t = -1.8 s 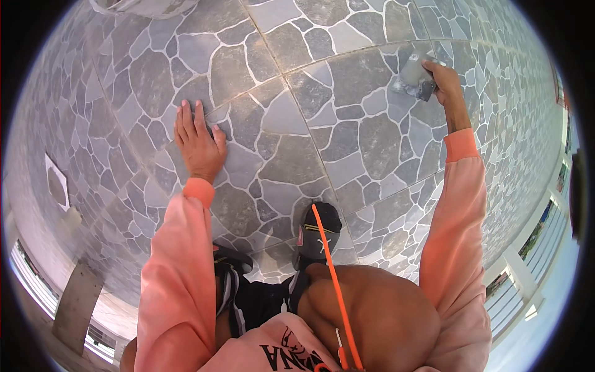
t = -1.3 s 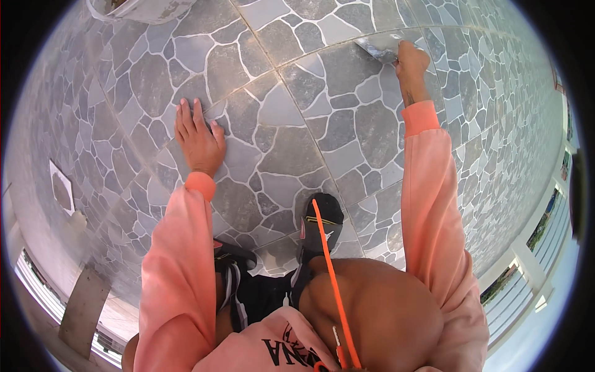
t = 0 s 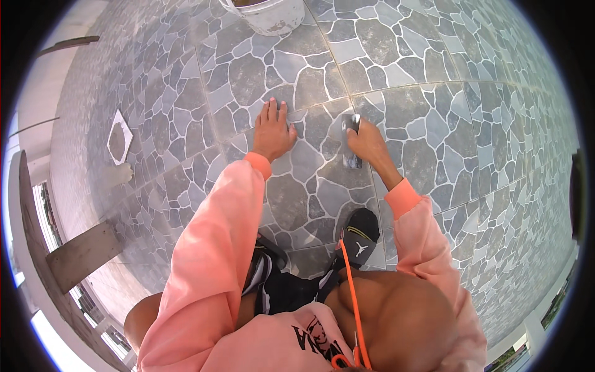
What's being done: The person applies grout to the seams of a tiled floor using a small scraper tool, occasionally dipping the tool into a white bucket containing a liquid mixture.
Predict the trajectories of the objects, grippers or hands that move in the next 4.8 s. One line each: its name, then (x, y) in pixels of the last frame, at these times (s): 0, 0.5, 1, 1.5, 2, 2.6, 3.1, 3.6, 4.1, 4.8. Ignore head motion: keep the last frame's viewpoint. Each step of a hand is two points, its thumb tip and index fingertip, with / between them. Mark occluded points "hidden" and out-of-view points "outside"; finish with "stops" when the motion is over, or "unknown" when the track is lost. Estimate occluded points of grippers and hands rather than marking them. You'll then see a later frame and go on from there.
small metal scraper: (351, 141) (354, 166) (355, 164) (392, 179) (421, 193) (480, 222) (460, 223) stops
left hand: (290, 126)/(282, 102) (207, 31)/(220, 21) (299, 46)/(312, 42) (328, 74)/(335, 69) (354, 87)/(362, 86) (324, 114)/(338, 112) (311, 124)/(327, 119) (331, 147)/(348, 145) (325, 150)/(340, 146) (326, 147)/(342, 144)
right hand: (351, 129)/(354, 123) (358, 161)/(364, 156) (357, 169)/(358, 166) (395, 130)/(395, 123) (416, 211)/(420, 207) (473, 229)/(478, 221) (459, 228)/(463, 220) (464, 229)/(468, 223) (462, 235)/(467, 225) (464, 235)/(469, 224)

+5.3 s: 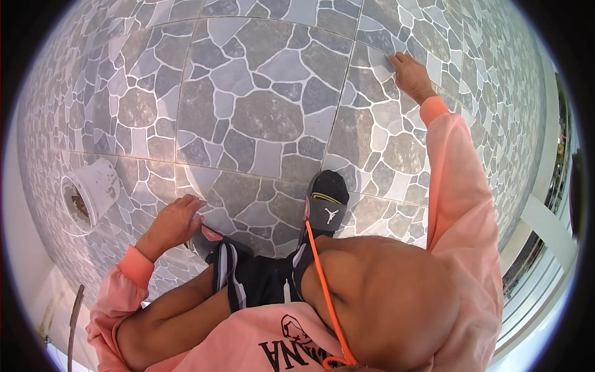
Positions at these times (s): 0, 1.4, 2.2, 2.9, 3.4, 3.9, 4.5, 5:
small metal scraper: (389, 61) (407, 53) (397, 48) (374, 99) (358, 95) (353, 137) (344, 133) (340, 113)
left hand: (199, 221)/(203, 204) (197, 230)/(200, 215) (199, 245)/(199, 229) (208, 226)/(213, 208) (208, 212)/(215, 196) (204, 216)/(210, 201) (202, 207)/(209, 191) (202, 202)/(210, 186)
right hand: (398, 74)/(389, 60) (397, 50)/(393, 45) (388, 46)/(383, 38) (364, 74)/(371, 77) (356, 73)/(363, 77) (350, 110)/(360, 108) (336, 143)/(341, 136) (328, 136)/(333, 132)

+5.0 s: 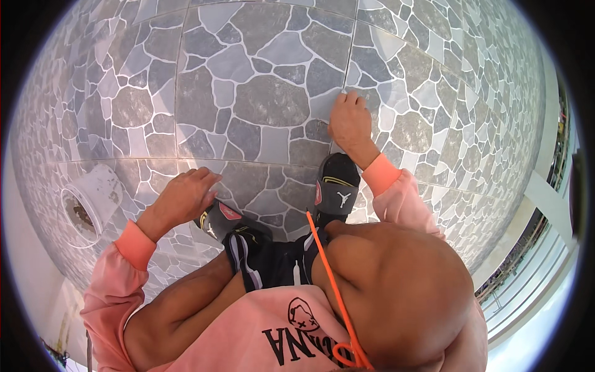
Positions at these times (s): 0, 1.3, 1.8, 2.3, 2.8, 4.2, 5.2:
small metal scraper: (345, 92) (338, 153) (338, 128) (436, 73) (444, 75) outside (364, 22)
right hand: (334, 116)/(339, 112) (319, 160)/(317, 146) (349, 138)/(347, 129) (438, 80)/(439, 74) (444, 82)/(444, 75) outside (356, 9)/(358, 5)

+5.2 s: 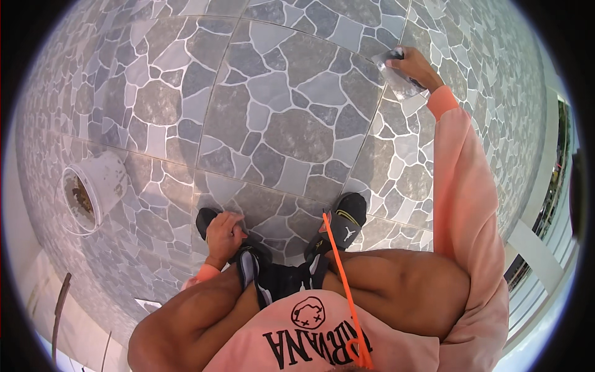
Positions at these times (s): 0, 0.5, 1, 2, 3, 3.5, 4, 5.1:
small metal scraper: (398, 74) (401, 76) (376, 70) (363, 60) (395, 46) (385, 44) (383, 54) (383, 49)
right hand: (394, 62)/(396, 57) (393, 61)/(393, 57) (386, 81)/(378, 67) (374, 66)/(370, 55) (383, 38)/(380, 35) (374, 38)/(373, 32) (372, 47)/(369, 39) (375, 35)/(376, 32)

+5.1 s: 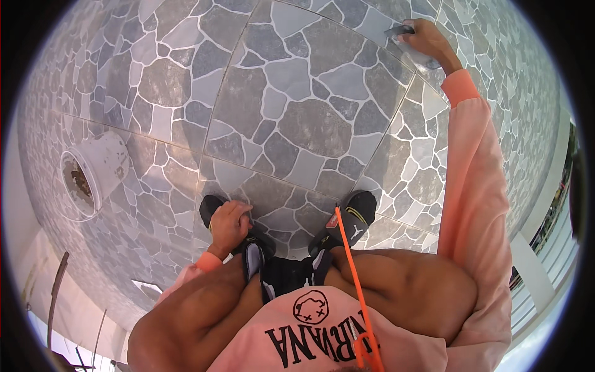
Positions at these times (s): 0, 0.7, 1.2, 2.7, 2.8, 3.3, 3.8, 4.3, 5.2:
small metal scraper: (409, 46) (415, 43) (406, 43) (336, 4) outside outside outside (307, 54) outside
left hand: (244, 216)/(249, 210) (245, 215)/(251, 209) (244, 216)/(249, 210) (251, 219)/(254, 210) (251, 216)/(254, 208) (251, 216)/(255, 209) (203, 156)/(205, 144) (170, 113)/(164, 95) (180, 110)/(170, 93)
right hand: (402, 31)/(403, 28) (406, 31)/(408, 30) (397, 33)/(398, 29) outside outside outside outside (297, 44)/(301, 40) outside

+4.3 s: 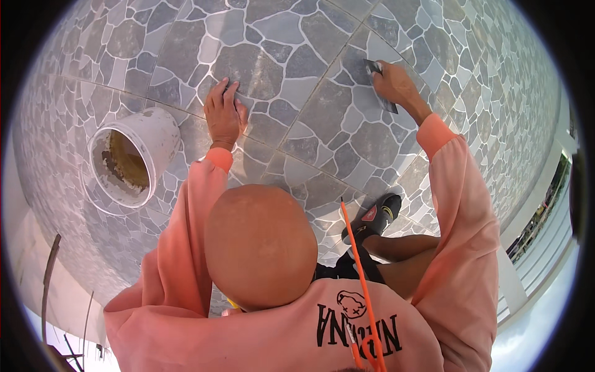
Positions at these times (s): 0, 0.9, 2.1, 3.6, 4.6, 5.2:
small metal scraper: (379, 84) outside outside (240, 42) (186, 53) hidden
white plastic bucket: (133, 157) (133, 157) (133, 157) (130, 202) stops
left hand: (237, 102)/(236, 82) (244, 100)/(240, 82) (105, 187)/(98, 189) (100, 240)/(89, 239) (199, 143)/(181, 132) (201, 142)/(183, 131)
right hand: (376, 74)/(375, 68) (393, 8)/(391, 1) outside (251, 51)/(256, 45) (196, 49)/(188, 42) (187, 51)/(183, 40)

